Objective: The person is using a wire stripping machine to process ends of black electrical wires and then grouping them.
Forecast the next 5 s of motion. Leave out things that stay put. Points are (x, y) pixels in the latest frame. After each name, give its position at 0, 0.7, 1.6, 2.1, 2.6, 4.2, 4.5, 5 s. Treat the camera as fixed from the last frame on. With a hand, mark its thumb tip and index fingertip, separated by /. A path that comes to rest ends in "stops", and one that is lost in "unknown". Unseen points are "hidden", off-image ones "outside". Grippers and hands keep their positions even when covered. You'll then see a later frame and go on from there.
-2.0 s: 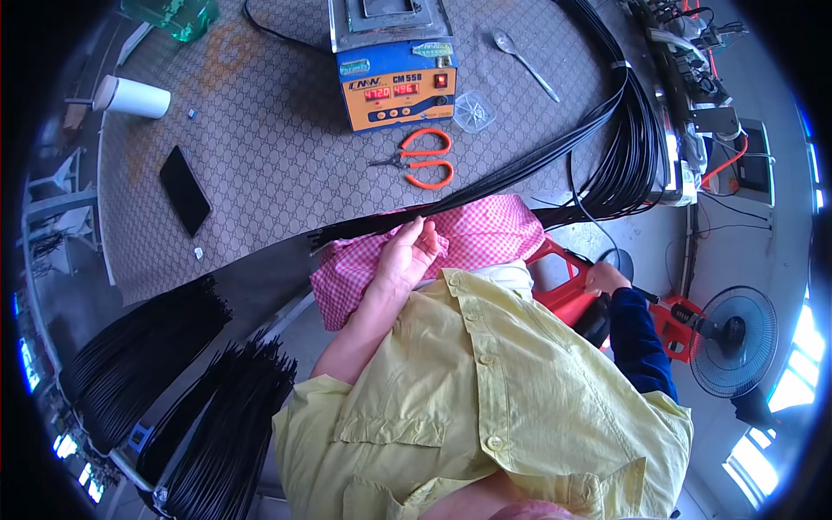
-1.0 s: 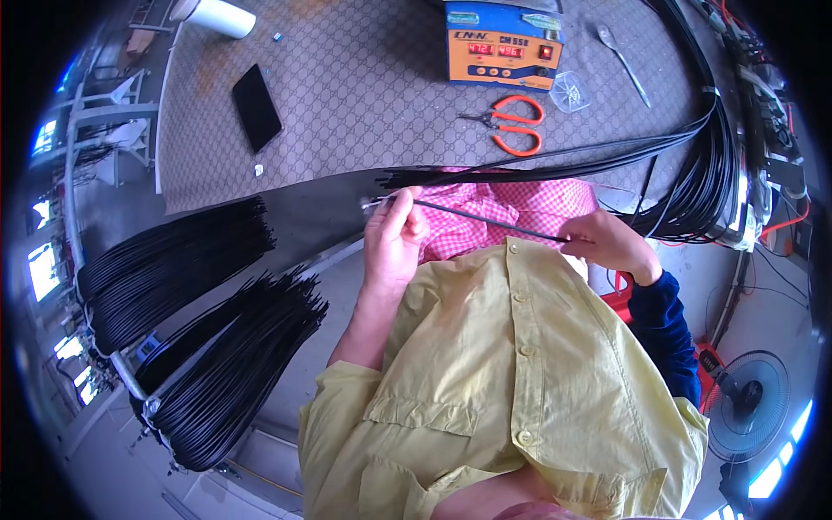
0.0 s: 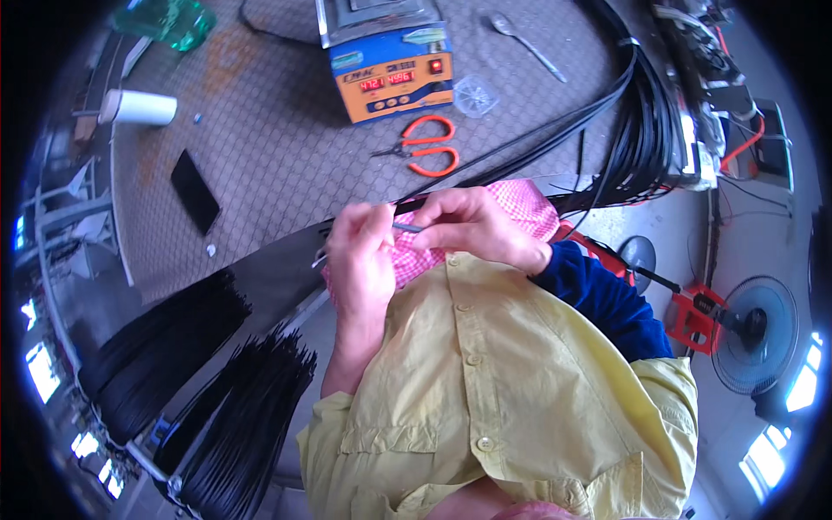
black electrical cable: (455, 235) (476, 244) (476, 248) (481, 249) (469, 247) (476, 251) stops
left hand: (374, 206)/(380, 213) (391, 214)/(394, 206) (389, 205)/(401, 192) (388, 208)/(389, 201) (379, 197)/(392, 194) (376, 193)/(389, 195) (372, 192)/(391, 194) (377, 188)/(397, 201)
right hand: (419, 240)/(415, 233) (438, 221)/(439, 234) (439, 210)/(441, 213) (436, 215)/(438, 217) (433, 211)/(435, 211) (435, 209)/(437, 212) (437, 207)/(437, 210) (442, 208)/(439, 211)

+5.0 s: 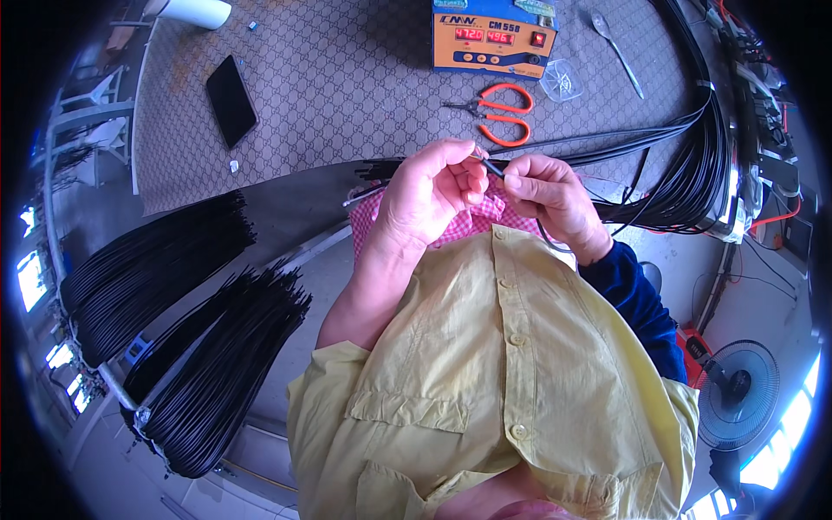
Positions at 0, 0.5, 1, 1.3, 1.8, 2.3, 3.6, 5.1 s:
black electrical cable: (541, 229) (540, 227) (569, 221) (636, 178) (639, 171) (642, 165) (646, 107) (657, 97)
left hand: (455, 138)/(473, 157) (454, 138)/(470, 158) (457, 137)/(482, 151) (465, 154)/(479, 158) (460, 161)/(473, 164) (460, 164)/(473, 167) (442, 158)/(455, 159) (442, 155)/(454, 158)

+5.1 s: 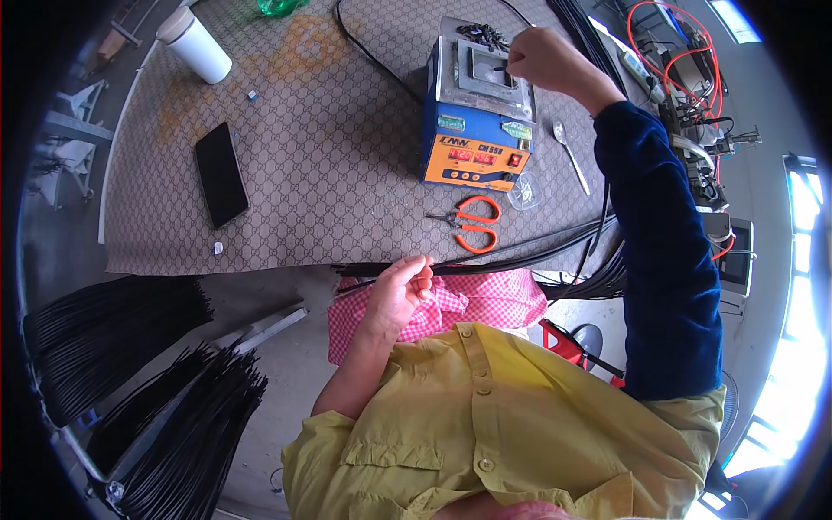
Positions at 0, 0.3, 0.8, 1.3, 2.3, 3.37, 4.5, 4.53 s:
black electrical cable: (605, 201) (608, 189) (598, 188) (583, 255) (598, 179) (592, 208) (538, 271) (538, 271)
right hand: (515, 64)/(519, 63) (526, 69)/(533, 68) (518, 59)/(519, 60) (499, 59)/(502, 58) (538, 72)/(537, 73) (516, 66)/(518, 66) (520, 195)/(509, 189) (520, 195)/(509, 189)

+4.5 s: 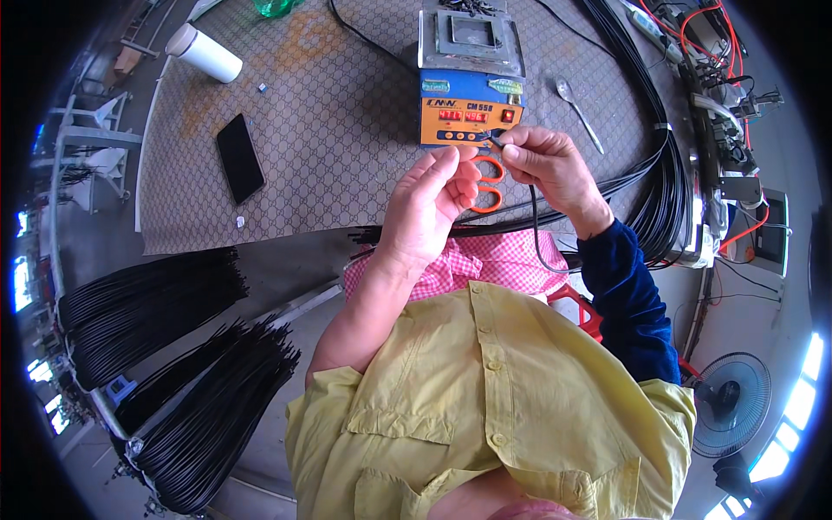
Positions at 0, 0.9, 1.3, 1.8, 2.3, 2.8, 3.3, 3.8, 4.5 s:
black electrical cable: (536, 224) (564, 192) (593, 142) (588, 145) (587, 144) (593, 141) (573, 165) (558, 195) (545, 243)
left hand: (447, 150)/(469, 152) (440, 144)/(459, 145) (436, 189)/(447, 189) (428, 196)/(439, 194) (429, 196)/(439, 195) (433, 193)/(444, 191) (426, 135)/(450, 135) (426, 106)/(461, 115) (479, 154)/(502, 168)
right hand: (508, 147)/(497, 143) (517, 106)/(506, 102) (505, 33)/(508, 34) (499, 32)/(500, 32) (497, 31)/(501, 30) (508, 56)/(503, 55) (501, 84)/(490, 86) (492, 112)/(486, 115) (524, 178)/(517, 171)

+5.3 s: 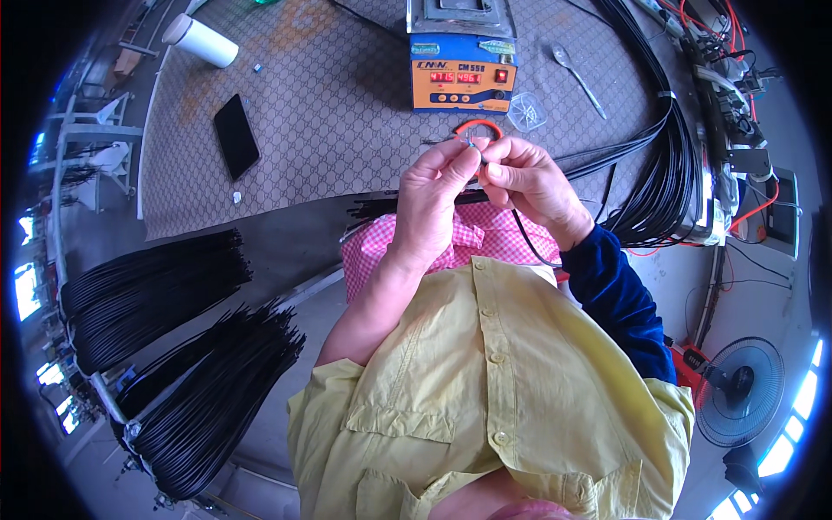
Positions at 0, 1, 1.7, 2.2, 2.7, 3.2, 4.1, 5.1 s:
orange-handled scissors: (476, 138) (477, 173) (467, 182) (468, 181) (470, 180) (472, 181) (462, 149) (462, 153)
black electrical cable: (521, 230) (472, 237) (472, 241) (471, 243) stops
left hand: (468, 151)/(482, 144) (415, 171)/(422, 156) (422, 169)/(426, 160) (419, 170)/(424, 162) (416, 177)/(422, 165) (414, 178)/(422, 169) (411, 174)/(424, 165) (404, 173)/(419, 163)
right hand: (493, 163)/(487, 164) (464, 163)/(450, 166) (446, 184)/(459, 194) (446, 182)/(461, 202) (449, 181)/(467, 203) (450, 184)/(467, 206) (470, 156)/(446, 132) (461, 152)/(453, 129)

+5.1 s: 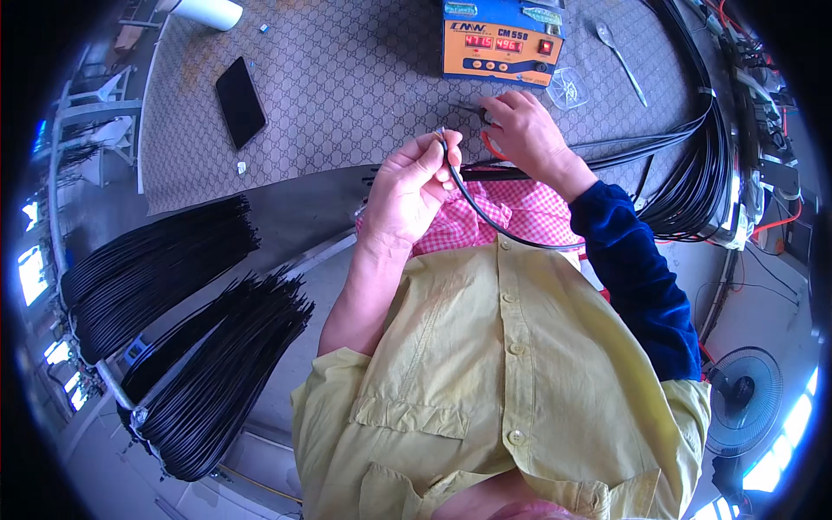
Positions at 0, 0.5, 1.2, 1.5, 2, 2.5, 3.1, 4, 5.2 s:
black electrical cable: (497, 227) (517, 210) (663, 259) hidden hidden hidden hidden hidden hidden
black electrical cable: hidden hidden hidden hidden (516, 236) (482, 215) (483, 216) (519, 243) (528, 260)
left hand: (433, 145)/(451, 135) (453, 142)/(464, 129) (484, 176)/(490, 180) (502, 182)/(503, 193) (437, 197)/(444, 205) (419, 206)/(433, 203) (442, 199)/(439, 199) (447, 191)/(447, 185) (458, 185)/(472, 180)
right hand: (493, 125)/(485, 99) (508, 213)/(507, 199) (623, 267)/(627, 266) (601, 225)/(607, 226) (594, 249)/(590, 244) (520, 224)/(519, 220) (501, 223)/(499, 214) (512, 216)/(512, 223) (509, 202)/(505, 206)

